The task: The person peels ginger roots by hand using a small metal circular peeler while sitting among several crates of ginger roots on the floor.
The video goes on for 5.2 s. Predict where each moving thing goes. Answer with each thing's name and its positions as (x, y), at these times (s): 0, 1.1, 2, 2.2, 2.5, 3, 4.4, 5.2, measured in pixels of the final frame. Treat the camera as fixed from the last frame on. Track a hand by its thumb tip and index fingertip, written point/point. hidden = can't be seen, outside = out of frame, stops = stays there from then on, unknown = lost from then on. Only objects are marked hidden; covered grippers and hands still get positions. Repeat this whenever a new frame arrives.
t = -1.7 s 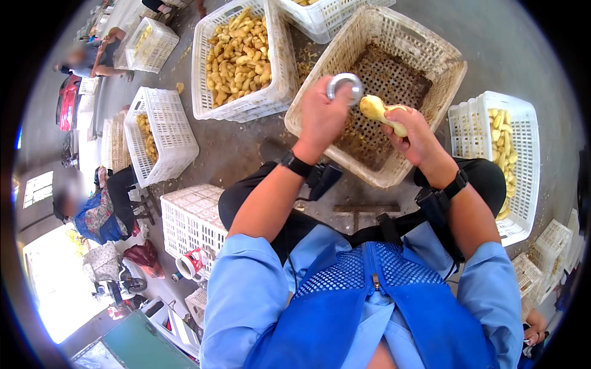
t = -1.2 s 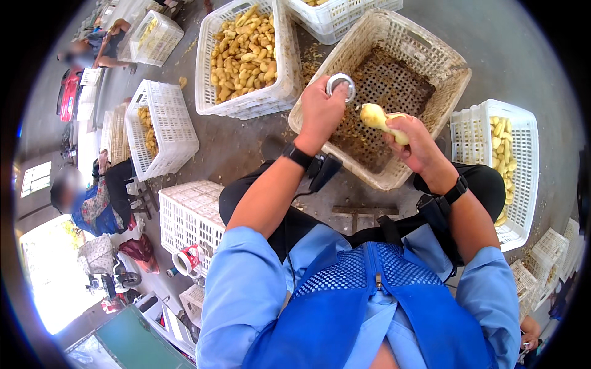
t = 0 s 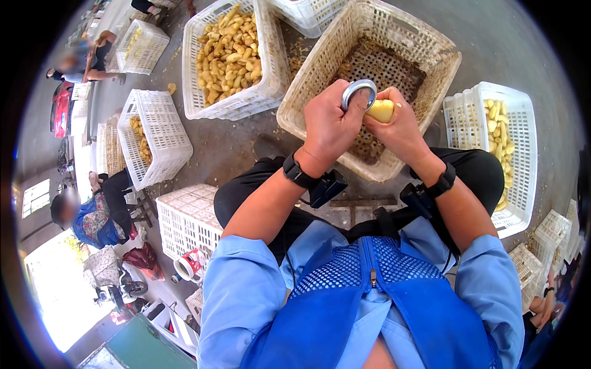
round metal peeler: (359, 95) (318, 66) (338, 84) (341, 95) (344, 105) (347, 108) (348, 100) (365, 100)
yellow ginger root: (380, 111) (366, 110) (362, 104) (362, 109) (363, 103) (363, 106) (366, 103) (370, 99)
left hand: (367, 94)/(360, 98) (327, 64)/(328, 67) (345, 82)/(342, 84) (348, 95)/(344, 92) (352, 104)/(347, 99) (355, 109)/(353, 101) (358, 101)/(353, 96) (365, 102)/(363, 99)
right hand: (363, 116)/(374, 103) (367, 123)/(376, 108) (358, 117)/(350, 107) (353, 121)/(350, 107) (353, 122)/(356, 99) (357, 126)/(365, 94) (358, 119)/(361, 96) (364, 110)/(360, 98)

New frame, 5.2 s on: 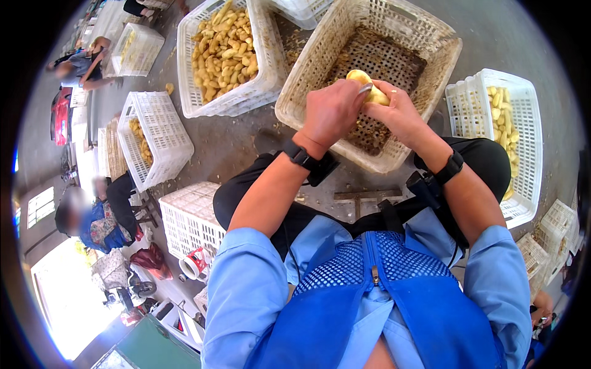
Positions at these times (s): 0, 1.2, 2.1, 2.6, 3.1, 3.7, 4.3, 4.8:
round metal peeler: (364, 89) (353, 85) (291, 66) (334, 75) (312, 75) (307, 75) (318, 78) (327, 82)
yellow ginger root: (368, 89) (366, 93) (380, 104) (370, 102) (366, 111) (367, 110) (369, 109) (368, 115)
left hand: (364, 92)/(361, 89) (357, 87)/(353, 82) (306, 69)/(302, 70) (328, 74)/(324, 75) (323, 71)/(320, 74) (324, 71)/(323, 75) (332, 76)/(329, 76) (334, 83)/(330, 82)
right hand: (362, 101)/(358, 88) (373, 94)/(357, 95) (380, 94)/(368, 107) (370, 94)/(364, 106) (375, 104)/(368, 115) (379, 103)/(370, 115) (379, 101)/(362, 113) (376, 109)/(372, 123)

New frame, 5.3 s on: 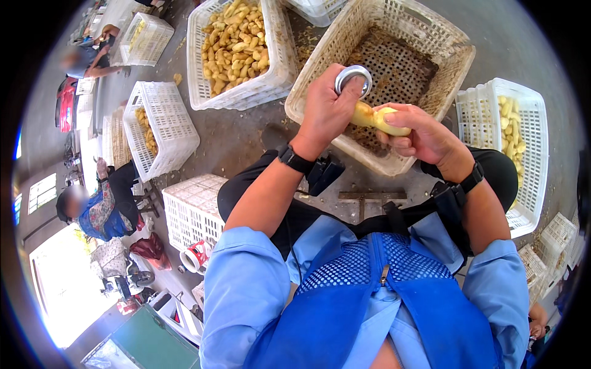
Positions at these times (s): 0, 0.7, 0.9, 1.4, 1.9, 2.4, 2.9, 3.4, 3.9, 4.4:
round metal peeler: (353, 82) (370, 85) (368, 78) (370, 92) (385, 112) (402, 116) (401, 106) (380, 92) (373, 109) (374, 122)
yellow ginger root: (379, 118) (397, 97) (398, 88) (394, 96) (398, 95) (406, 92) (408, 90) (403, 91) (393, 91) (387, 98)
left hand: (362, 80)/(358, 81) (376, 81)/(378, 85) (375, 72)/(375, 78) (381, 93)/(376, 92) (395, 119)/(395, 109) (399, 114)/(402, 108) (399, 102)/(398, 99) (391, 97)/(389, 94) (377, 111)/(381, 102) (375, 127)/(380, 112)
right hand: (389, 113)/(384, 123) (393, 83)/(383, 96) (381, 104)/(381, 97) (411, 76)/(379, 93) (419, 78)/(384, 98) (421, 79)/(393, 92) (424, 72)/(396, 89) (421, 76)/(392, 92) (382, 125)/(379, 89) (376, 130)/(378, 99)

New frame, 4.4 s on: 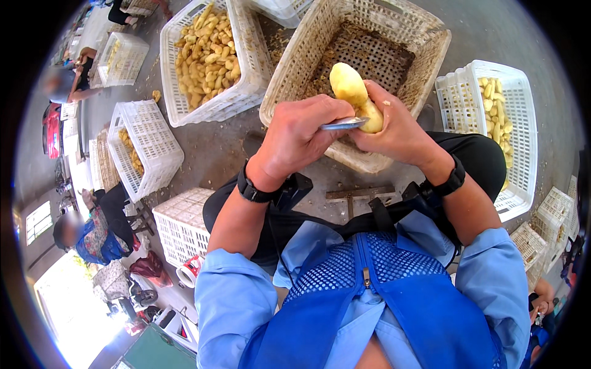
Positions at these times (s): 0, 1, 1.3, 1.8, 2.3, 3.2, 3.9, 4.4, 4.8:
round metal peeler: (344, 124) (336, 94) (337, 100) (339, 95) (329, 90) (300, 67) (332, 79) (300, 66) (319, 72)
yellow ginger root: (356, 97) (363, 84) (367, 84) (362, 90) (359, 98) (352, 110) (361, 94) (360, 104) (359, 107)
left hand: (346, 128)/(349, 112) (342, 96)/(339, 91) (344, 99)/(345, 93) (350, 94)/(347, 87) (335, 90)/(331, 86) (310, 65)/(307, 69) (343, 78)/(347, 82) (312, 63)/(312, 64) (335, 76)/(334, 76)
right hand: (348, 131)/(347, 99) (354, 118)/(348, 89) (363, 115)/(350, 95) (368, 121)/(346, 105) (360, 112)/(340, 115) (368, 139)/(342, 131) (362, 86)/(350, 80) (358, 102)/(348, 103) (357, 107)/(355, 112)

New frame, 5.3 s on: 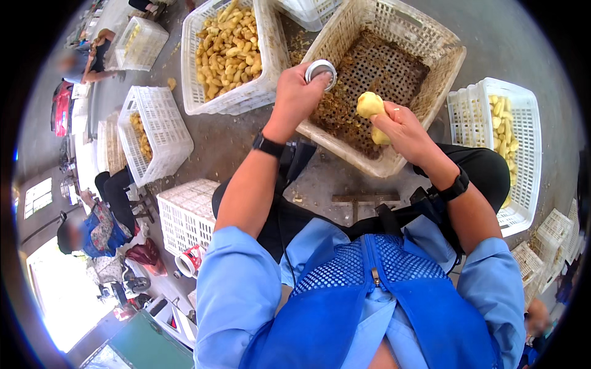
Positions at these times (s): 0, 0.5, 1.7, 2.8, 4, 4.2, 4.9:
round metal peeler: (320, 75) (347, 85) (347, 88) (333, 84) (355, 94) (352, 96) (327, 87)
yellow ginger root: (375, 115) (376, 114) (369, 116) (362, 119) (369, 121) (368, 122) (362, 119)
left hand: (333, 73)/(333, 71) (355, 83)/(354, 82) (352, 91)/(350, 90) (337, 88)/(334, 88) (360, 98)/(352, 99) (358, 98)/(348, 99) (333, 88)/(333, 87)
right hand: (373, 116)/(376, 123) (374, 119)/(372, 123) (375, 126)/(383, 119) (371, 130)/(374, 119) stops

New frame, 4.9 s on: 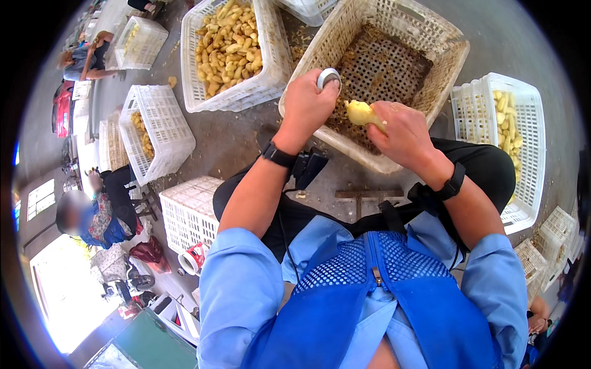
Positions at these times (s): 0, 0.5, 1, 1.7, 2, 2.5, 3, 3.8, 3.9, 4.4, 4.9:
round metal peeler: (329, 82) (346, 92) (345, 82) (350, 66) (341, 83) (348, 78) (350, 86) (342, 81) (324, 78) (326, 78) (330, 67)
yellow ginger root: (365, 114) (367, 114) (365, 109) (370, 117) (380, 109) (378, 109) (383, 104) (383, 108) (378, 115) (377, 117) (370, 107)
left hand: (335, 83)/(334, 82) (349, 89)/(346, 90) (349, 74)/(356, 78) (355, 60)/(360, 66) (346, 76)/(347, 75) (355, 77)/(356, 79) (357, 85)/(358, 87) (344, 75)/(350, 79) (336, 74)/(338, 78) (341, 77)/(342, 79) (337, 62)/(342, 67)
right hand: (372, 124)/(380, 118) (373, 122)/(379, 113) (369, 119)/(373, 105) (377, 109)/(360, 115) (385, 98)/(370, 106) (375, 103)/(372, 103) (383, 97)/(379, 99) (385, 102)/(374, 102) (381, 108)/(371, 107) (380, 113)/(373, 109) (369, 119)/(370, 101)

